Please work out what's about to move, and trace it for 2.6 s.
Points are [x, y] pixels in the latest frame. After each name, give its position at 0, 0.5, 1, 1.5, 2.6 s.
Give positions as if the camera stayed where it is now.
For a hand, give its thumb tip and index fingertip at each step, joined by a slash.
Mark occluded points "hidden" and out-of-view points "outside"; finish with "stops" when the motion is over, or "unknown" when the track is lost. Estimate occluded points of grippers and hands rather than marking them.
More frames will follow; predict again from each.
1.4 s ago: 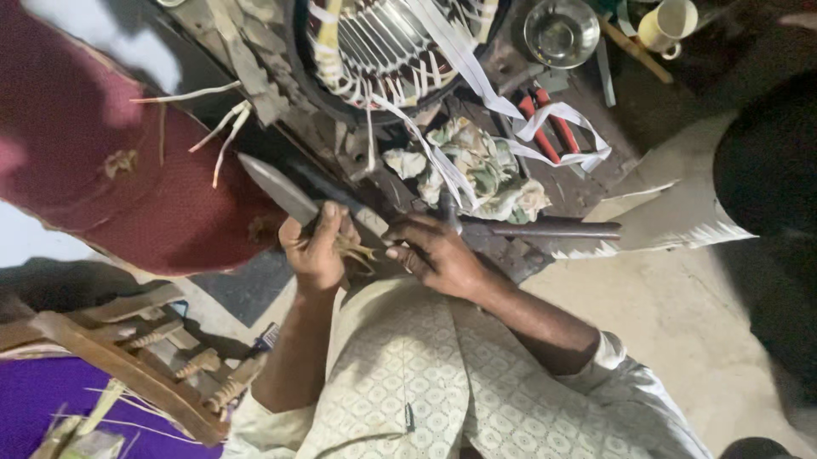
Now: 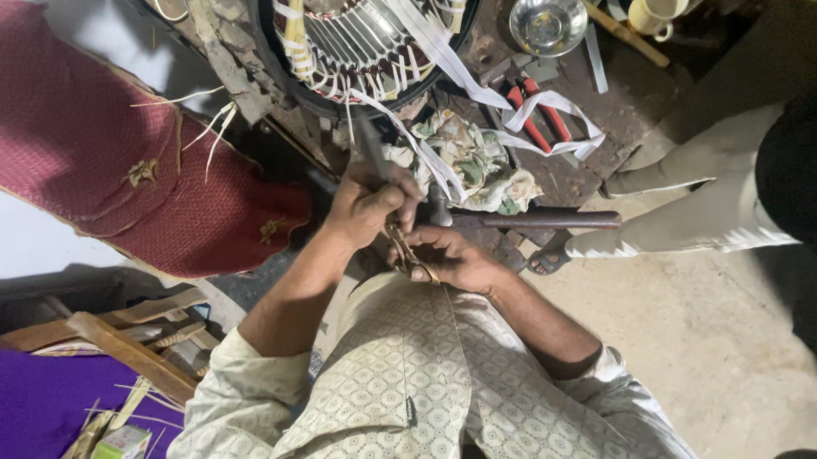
large scissors with brass handles: [387, 204] [465, 215] [445, 235] [406, 188] [408, 185]
white cotton binding tape: [419, 145] [419, 145] [427, 150] [445, 136] [455, 146]
left hand: [404, 195]/[416, 200] [339, 143]/[381, 126] [366, 119]/[393, 119] [419, 97]/[437, 88] [441, 100]/[462, 111]
right hand: [416, 277]/[399, 253] [449, 278]/[449, 271] [424, 286]/[441, 269] [376, 240]/[409, 236] [374, 225]/[400, 234]

